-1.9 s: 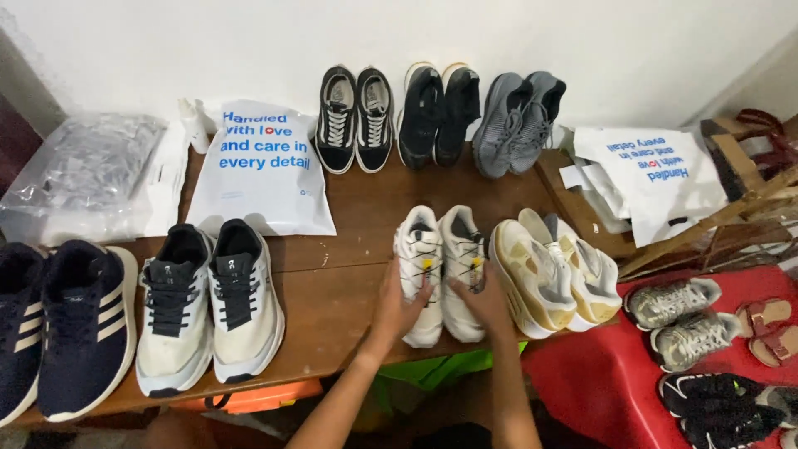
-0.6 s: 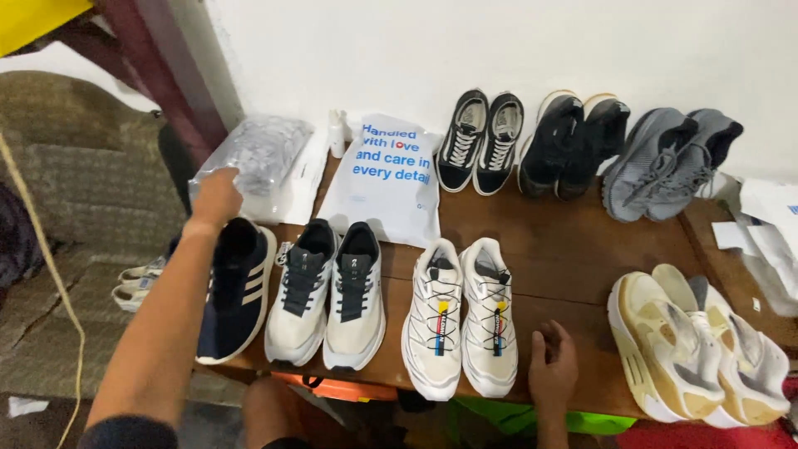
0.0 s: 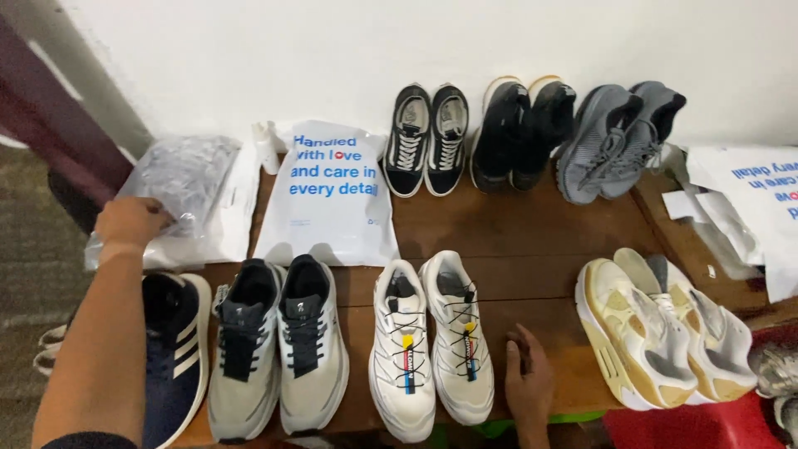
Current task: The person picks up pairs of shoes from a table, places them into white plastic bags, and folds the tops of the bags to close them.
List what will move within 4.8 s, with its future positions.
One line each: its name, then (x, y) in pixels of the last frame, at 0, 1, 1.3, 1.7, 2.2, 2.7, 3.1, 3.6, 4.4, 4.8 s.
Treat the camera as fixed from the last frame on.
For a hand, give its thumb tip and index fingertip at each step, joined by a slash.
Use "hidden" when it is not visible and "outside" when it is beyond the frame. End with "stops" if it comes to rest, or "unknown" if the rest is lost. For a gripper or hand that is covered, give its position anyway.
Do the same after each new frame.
small white silica gel sachet: hidden hidden hidden (130, 217) (188, 232) (368, 317) (361, 308) (355, 290) (345, 288) (345, 288)
small white silica gel sachet: hidden hidden hidden hidden hidden (377, 314) (371, 305) (357, 281) (364, 241) (419, 250)
left hand: (170, 220)/(165, 212) (149, 210)/(139, 215) (150, 204)/(137, 210) (130, 218)/(126, 219) (183, 237)/(186, 239) (359, 318)/(365, 310) (357, 308)/(357, 296) (373, 380)/(364, 345) (368, 407)/(377, 366) (369, 292)/(360, 281)
right hand: (513, 345)/(517, 326) (513, 345)/(516, 326) (513, 345)/(515, 325) (512, 344)/(511, 330) (515, 346)/(517, 330) (385, 322)/(370, 282) (367, 309)/(358, 297) (356, 284)/(350, 282) (363, 249)/(354, 248) (405, 266)/(402, 261)

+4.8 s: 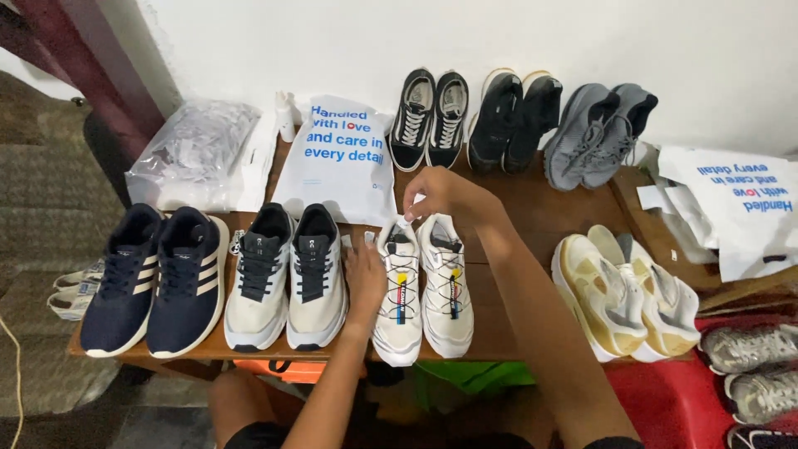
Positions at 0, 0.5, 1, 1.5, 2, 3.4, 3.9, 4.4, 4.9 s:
pair of white trail sneakers with colorful tongue labels: (421, 287) (421, 287) (421, 287) (424, 288) (450, 288) stops
small white spray bottle: (284, 117) (284, 117) (284, 117) (284, 117) (284, 117) (267, 111) (333, 134) (437, 304) (519, 246)
left hand: (370, 239)/(361, 235) (370, 231)/(365, 229) (369, 241)/(375, 227) (392, 242)/(385, 228) (419, 244)/(412, 232) (278, 115)/(274, 99) (336, 147)/(342, 127) (432, 322)/(453, 310) (393, 297)/(395, 280)
right hand: (402, 215)/(400, 213) (403, 216)/(401, 214) (446, 216)/(435, 209) (463, 258)/(460, 244) (486, 270)/(489, 253) (517, 286)/(515, 273) (534, 290)/(541, 275) (411, 324)/(442, 245) (493, 258)/(518, 197)

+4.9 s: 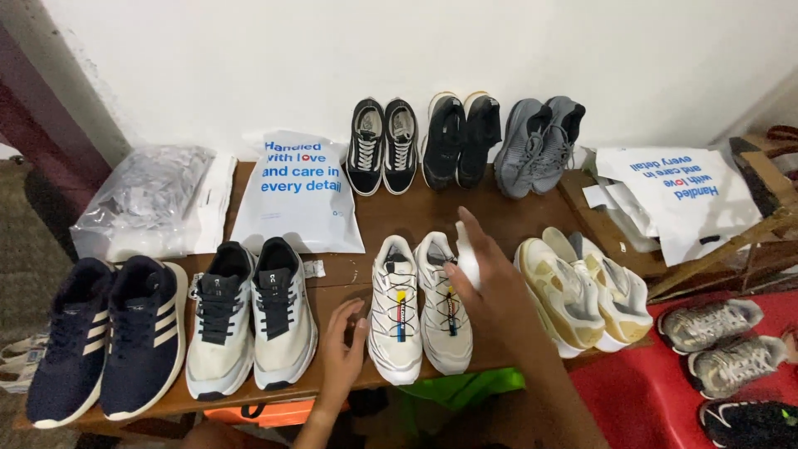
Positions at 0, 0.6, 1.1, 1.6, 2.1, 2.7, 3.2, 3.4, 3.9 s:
pair of white trail sneakers with colorful tongue labels: (420, 306) (420, 306) (420, 306) (420, 306) (420, 306) (423, 299) (432, 282) (445, 266) (442, 264)
small white spray bottle: (466, 256) (517, 264) (540, 192) (527, 205) stops
left hand: (362, 320)/(363, 303) (370, 328)/(370, 312) (363, 326)/(362, 310) (371, 326)/(365, 307) (386, 333)/(363, 300) (427, 356)/(375, 302) (413, 332)/(396, 263) (411, 309)/(413, 243) (371, 246)/(373, 216)
right hand: (449, 270)/(464, 210) (504, 274)/(509, 231) (534, 176)/(547, 170) (515, 203)/(542, 195) (482, 220)/(497, 204) (479, 246)/(457, 240) (450, 304)/(467, 293) (451, 288)/(476, 289) (472, 309)/(493, 296)

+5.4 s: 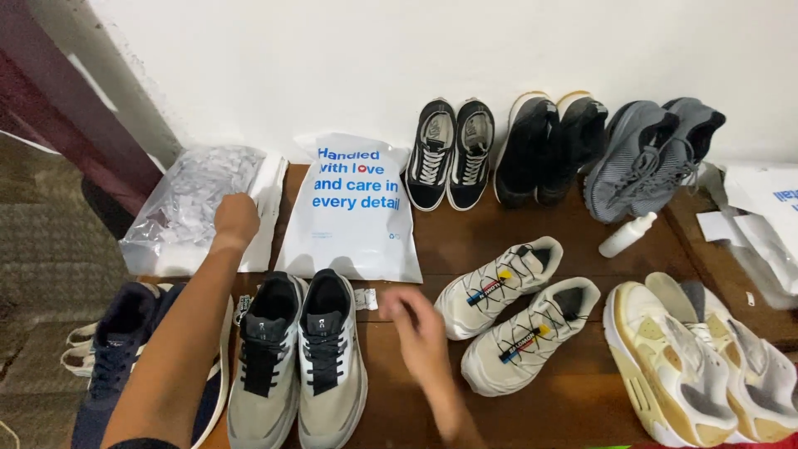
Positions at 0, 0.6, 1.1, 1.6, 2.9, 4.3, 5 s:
white plastic bag with blue lettering: (264, 212) (264, 212) (259, 216) (258, 215) (257, 217) (275, 208) (372, 139)
left hand: (241, 217)/(249, 225) (247, 212)/(246, 211) (240, 209)/(244, 205) (248, 218)/(249, 197) (232, 214)/(238, 200) (228, 203)/(222, 200) (229, 200)/(225, 199)
right hand: (393, 301)/(383, 305) (265, 222)/(254, 192) (255, 218)/(252, 211) (259, 225)/(255, 220) (254, 206)/(249, 199) (286, 196)/(282, 179) (423, 120)/(385, 81)

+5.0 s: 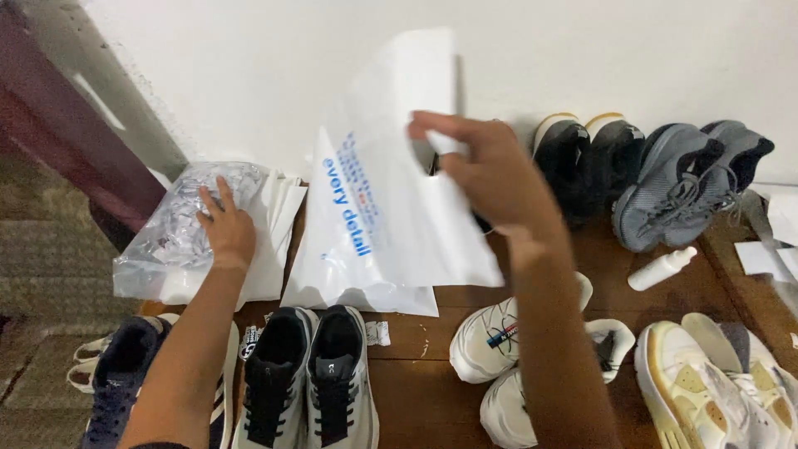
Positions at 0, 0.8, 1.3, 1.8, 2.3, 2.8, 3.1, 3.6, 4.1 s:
pair of white trail sneakers with colorful tongue labels: (517, 355) (517, 355) (517, 355) (517, 355) (517, 355) (517, 355) (517, 355) (517, 355) (562, 348)
white plastic bag with blue lettering: (393, 181) (478, 247) (477, 251) (499, 291) (508, 334) (531, 333) (563, 306) (388, 336) (422, 363)
left hand: (238, 221)/(234, 219) (356, 222)/(345, 234) (366, 233)/(352, 228) (377, 216)/(373, 209) (632, 424)/(621, 333) (547, 297)/(558, 280) (636, 173)/(649, 167) (530, 359)/(533, 322) (479, 339)/(479, 325)
right hand: (451, 164)/(409, 119) (577, 213)/(547, 189) (614, 273)/(591, 247) (635, 297)/(642, 262) (631, 351)/(633, 331) (648, 373)/(636, 357) (623, 289)/(617, 253) (483, 331)/(485, 284) (612, 295)/(594, 275)

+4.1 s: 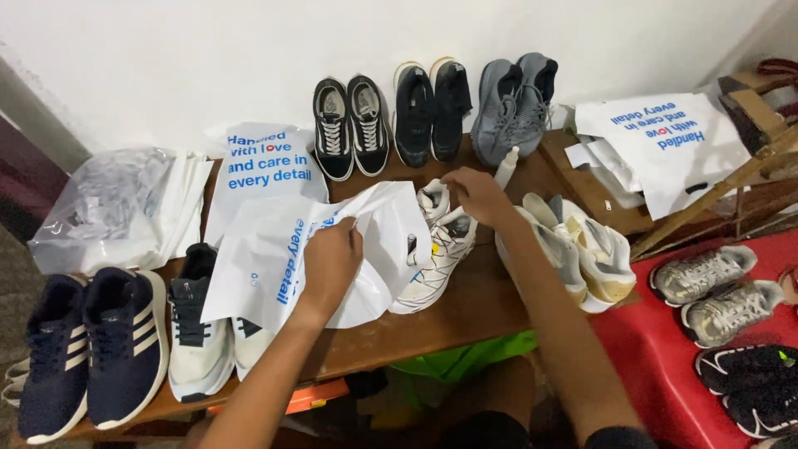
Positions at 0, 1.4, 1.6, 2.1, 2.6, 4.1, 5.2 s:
pair of white trail sneakers with colorful tongue labels: (436, 243) (492, 244) (476, 254) (442, 273) (429, 292) (421, 302) (404, 302)
white plastic bag with blue lettering: (312, 259) (318, 273) (312, 283) (313, 263) (349, 223) (392, 209) (382, 208)
left hand: (352, 231)/(353, 224) (397, 246)/(392, 256) (398, 247)/(394, 258) (409, 239)/(404, 245) (415, 250)/(413, 249) (362, 296)/(357, 276) (352, 276)/(353, 262)
right hand: (455, 188)/(442, 177) (550, 222)/(545, 217) (512, 236)/(509, 231) (472, 268)/(476, 265) (446, 286)/(454, 291) (459, 262)/(475, 234) (379, 362)/(393, 313)

